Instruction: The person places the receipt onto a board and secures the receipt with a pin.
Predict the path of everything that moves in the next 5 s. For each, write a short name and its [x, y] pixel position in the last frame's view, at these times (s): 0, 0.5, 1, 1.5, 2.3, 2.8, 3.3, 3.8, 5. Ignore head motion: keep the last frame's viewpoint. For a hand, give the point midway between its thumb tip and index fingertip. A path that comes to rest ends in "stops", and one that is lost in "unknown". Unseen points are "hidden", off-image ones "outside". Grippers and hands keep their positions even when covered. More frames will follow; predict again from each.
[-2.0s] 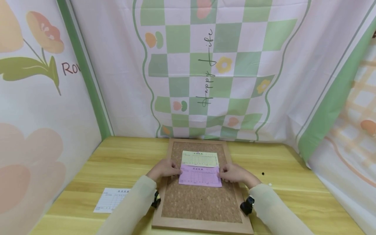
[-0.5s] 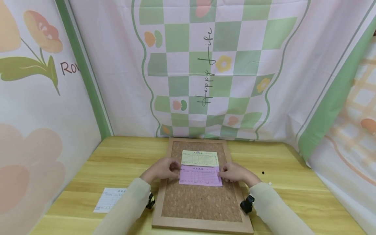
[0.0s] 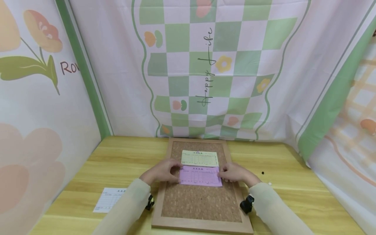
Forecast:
right hand: [228, 177] [229, 177] [229, 176] [231, 173] [251, 163] [264, 166] [270, 169] [271, 171] [271, 173]

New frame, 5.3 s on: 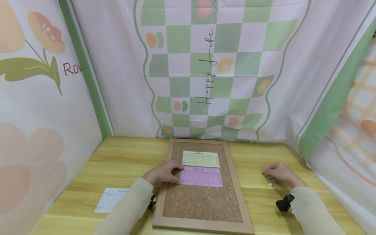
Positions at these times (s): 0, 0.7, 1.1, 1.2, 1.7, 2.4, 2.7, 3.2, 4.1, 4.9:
black push pin: [263, 173] [261, 171] [259, 169] [258, 169] [249, 167] [237, 165] [232, 165] [227, 166] [220, 167] [212, 167]
right hand: [271, 173] [270, 170] [267, 169] [266, 168] [257, 167] [244, 164] [240, 165] [234, 165] [227, 166] [219, 166]

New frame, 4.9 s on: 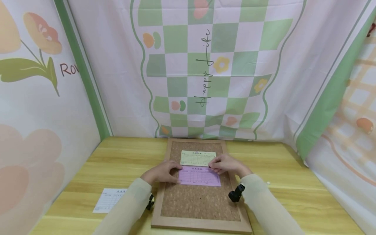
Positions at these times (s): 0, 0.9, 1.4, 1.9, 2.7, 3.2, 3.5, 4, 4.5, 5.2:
black push pin: [210, 166] [202, 166] [199, 167] stops
right hand: [217, 166] [210, 166] [207, 165] stops

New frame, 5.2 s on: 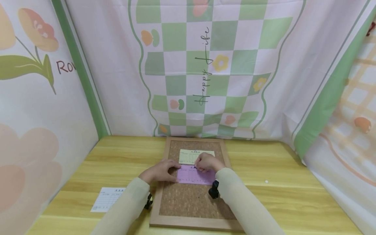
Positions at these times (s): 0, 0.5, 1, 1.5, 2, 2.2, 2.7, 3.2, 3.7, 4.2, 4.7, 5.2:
right hand: [204, 166] [204, 166] [205, 166] [204, 166] [205, 165] [208, 164] [216, 161] [224, 160] [231, 161] [233, 161] stops

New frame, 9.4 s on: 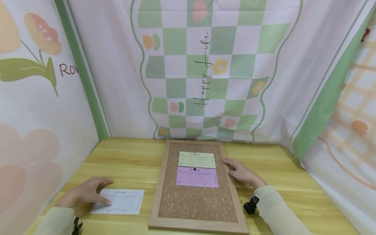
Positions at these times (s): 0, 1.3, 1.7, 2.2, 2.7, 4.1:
white receipt: [117, 202] [118, 202] [117, 201] [116, 201] [117, 200] [121, 195]

